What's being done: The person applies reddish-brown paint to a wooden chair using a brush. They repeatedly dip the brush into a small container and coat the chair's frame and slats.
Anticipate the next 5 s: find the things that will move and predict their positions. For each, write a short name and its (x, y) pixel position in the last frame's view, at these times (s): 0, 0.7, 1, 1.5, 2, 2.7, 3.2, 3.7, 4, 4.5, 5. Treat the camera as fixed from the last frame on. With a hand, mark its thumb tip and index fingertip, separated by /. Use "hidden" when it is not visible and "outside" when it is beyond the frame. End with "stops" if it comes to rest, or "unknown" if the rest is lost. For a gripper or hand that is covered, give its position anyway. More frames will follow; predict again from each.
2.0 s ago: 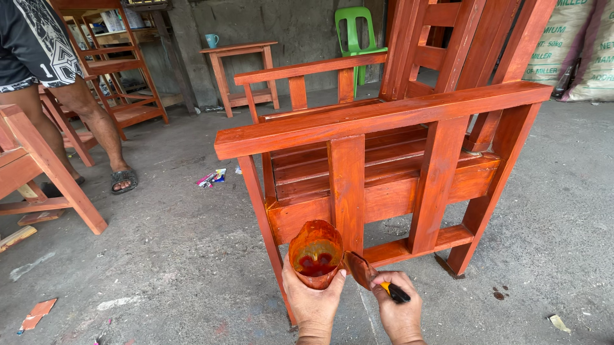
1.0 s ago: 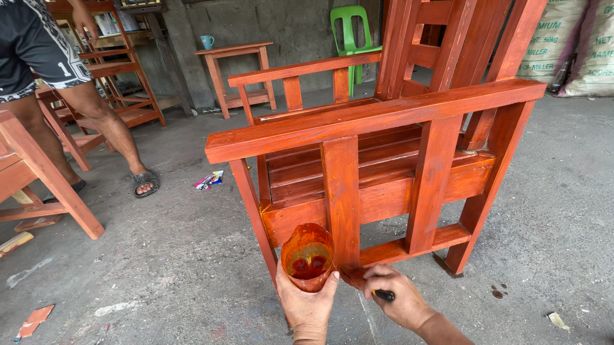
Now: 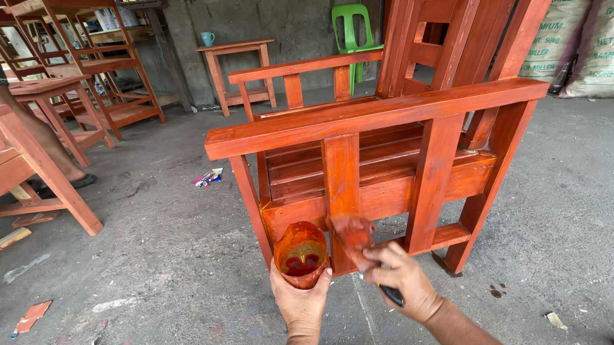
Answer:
cut plastic bottle paint cup: (301, 256) (286, 258) (289, 259) (291, 257) (302, 253) (313, 254) (321, 259) (300, 258) (289, 257) (278, 256) (262, 256)
cloth-wrapped paintbrush with yellow-black handle: (366, 259) (324, 308) (344, 297) (357, 292) (350, 298) (464, 269) (471, 268) (445, 270) (415, 278) (335, 263) (321, 264)
left hand: (329, 271)/(279, 253) (312, 273)/(260, 256) (316, 274)/(264, 256) (318, 273)/(266, 254) (330, 268)/(279, 250) (342, 269)/(291, 249) (348, 278)/(296, 250) (328, 273)/(276, 253) (319, 271)/(265, 252) (306, 271)/(250, 252) (291, 269)/(233, 254)
right hand: (375, 277)/(367, 277) (312, 315)/(313, 309) (338, 305)/(338, 300) (355, 303)/(354, 298) (342, 303)/(343, 300) (458, 266)/(462, 263) (464, 265)/(471, 263) (443, 267)/(452, 267) (412, 278)/(418, 276) (337, 273)/(335, 270) (312, 262)/(313, 259)

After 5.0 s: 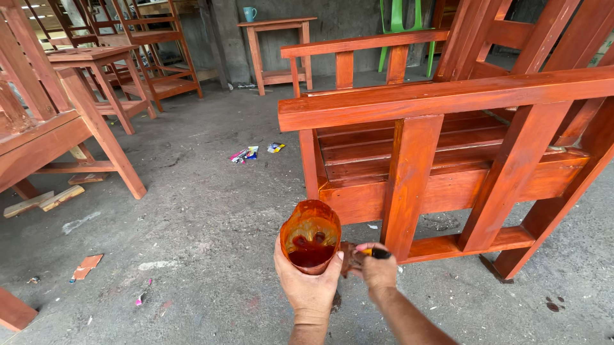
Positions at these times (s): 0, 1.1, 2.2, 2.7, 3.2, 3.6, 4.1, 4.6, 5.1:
cut plastic bottle paint cup: (311, 238) (311, 234) (416, 90) (415, 36) (443, 7) outside (356, 11) (317, 75) (319, 76)
cloth-wrapped paintbrush with yellow-black handle: (363, 253) (370, 238) (532, 7) outside outside outside outside (367, 79) (355, 142)
left hand: (340, 255)/(282, 232) (344, 251)/(286, 227) (458, 127)/(385, 73) (442, 73)/(377, 21) (486, 29)/outside outside (385, 25)/outside (348, 83)/(286, 65) (351, 81)/(293, 74)
right hand: (353, 250)/(355, 247) (373, 249)/(371, 244) (519, 17)/(522, 9) outside outside outside outside (367, 85)/(366, 82) (334, 150)/(323, 146)

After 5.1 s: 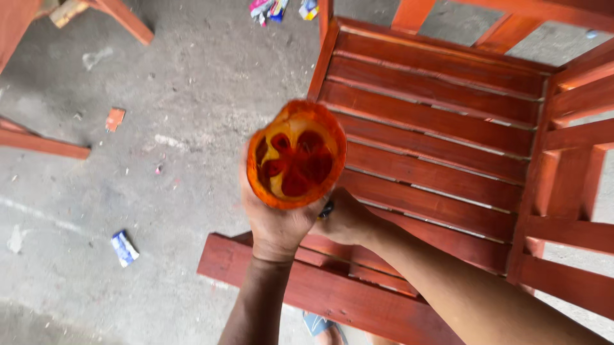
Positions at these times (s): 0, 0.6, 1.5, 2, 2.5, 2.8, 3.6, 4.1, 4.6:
cut plastic bottle paint cup: (296, 155) (283, 154) (265, 163) (294, 157) (320, 156) (327, 148) (336, 143) (376, 151) (373, 149)
cloth-wrapped paintbrush with yellow-black handle: (325, 210) (320, 214) (314, 219) (328, 244) (355, 257) (353, 252) (362, 262) (425, 275) (467, 290)
left hand: (332, 186)/(264, 136) (320, 183)/(249, 139) (304, 191)/(233, 151) (331, 187)/(271, 145) (356, 189)/(302, 141) (364, 180)/(307, 131) (371, 177)/(310, 126) (405, 188)/(346, 130) (400, 185)/(342, 127)
right hand: (294, 220)/(290, 202) (277, 209)/(275, 195) (303, 236)/(306, 226) (318, 255)/(323, 253) (356, 267)/(363, 265) (362, 262)/(356, 263) (372, 270)/(372, 270) (429, 278)/(435, 281) (485, 304)/(479, 295)

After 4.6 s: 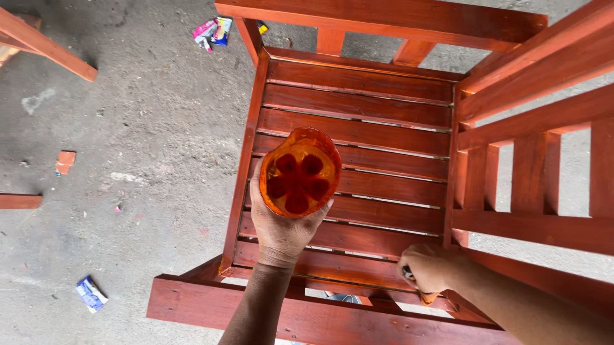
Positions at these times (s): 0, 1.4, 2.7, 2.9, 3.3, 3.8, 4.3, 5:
cut plastic bottle paint cup: (300, 173) (264, 171) (251, 170) (248, 171) (244, 171) (301, 167) (344, 166) (517, 171)
cloth-wrapped paintbrush with yellow-black handle: (414, 282) (300, 279) (314, 266) (289, 260) (296, 256) (418, 267) (400, 252) outside
left hand: (330, 202)/(270, 157) (300, 194)/(239, 157) (284, 195)/(213, 156) (280, 197)/(210, 157) (278, 198)/(206, 157) (332, 197)/(269, 153) (374, 196)/(311, 142) (516, 235)/(478, 120)
right hand: (430, 292)/(424, 285) (311, 280)/(304, 280) (320, 269)/(314, 271) (290, 268)/(284, 266) (303, 257)/(301, 262) (427, 275)/(425, 272) (419, 259)/(417, 262) outside

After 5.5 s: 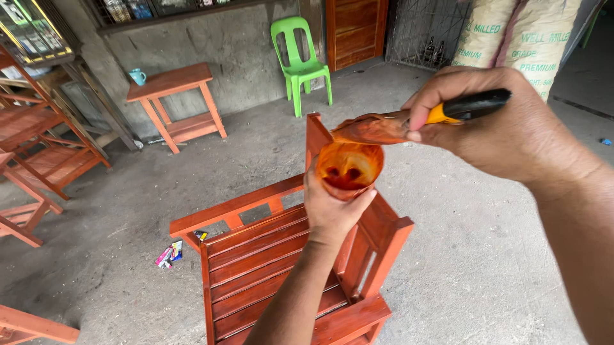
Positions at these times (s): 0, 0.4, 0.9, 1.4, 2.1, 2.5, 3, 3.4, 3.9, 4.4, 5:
cut plastic bottle paint cup: (349, 170) (515, 169) (544, 190) (456, 137) (376, 136) (376, 160) (374, 196) (387, 221) (402, 261) (369, 232) (371, 241)
cloth-wrapped paintbrush with yellow-black handle: (420, 118) outside (612, 162) (493, 109) (405, 110) (401, 128) (352, 158) (336, 192) (357, 220) (321, 155) (352, 174)
left hand: (371, 191)/(325, 156) (543, 193)/(485, 153) (578, 198)/(532, 164) (476, 145)/(438, 125) (398, 129)/(362, 132) (393, 148)/(359, 159) (388, 182)/(359, 203) (394, 203)/(373, 234) (404, 238)/(391, 279) (380, 215)/(358, 247) (383, 222)/(358, 255)
right hand: (412, 135)/(415, 127) outside (606, 173)/(605, 169) (495, 116)/(489, 114) (412, 114)/(408, 116) (414, 132)/(405, 140) (354, 158)/(350, 159) (334, 182)/(330, 183) (361, 219)/(357, 219) (321, 154)/(319, 152) (357, 179)/(354, 180)

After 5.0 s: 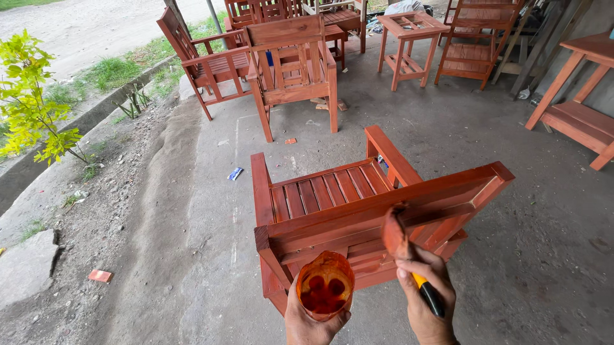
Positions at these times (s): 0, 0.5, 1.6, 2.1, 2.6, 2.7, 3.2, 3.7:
cut plastic bottle paint cup: (324, 286) (338, 282) (331, 279) (322, 276) (303, 283) (294, 287) (262, 293) (249, 293)
cloth-wrapped paintbrush with yellow-black handle: (412, 262) (506, 231) (476, 237) (447, 244) (425, 247) (398, 256) (333, 268) (311, 284)
left hand: (350, 310)/(310, 266) (363, 309)/(325, 261) (355, 303)/(320, 259) (347, 304)/(313, 256) (329, 312)/(292, 263) (320, 314)/(285, 267) (292, 318)/(254, 280) (282, 298)/(242, 277)
right hand: (403, 269)/(402, 265) (492, 229)/(498, 230) (481, 230)/(484, 233) (455, 238)/(454, 243) (424, 239)/(432, 245) (397, 247)/(402, 253) (328, 263)/(332, 265) (307, 283)/(309, 283)

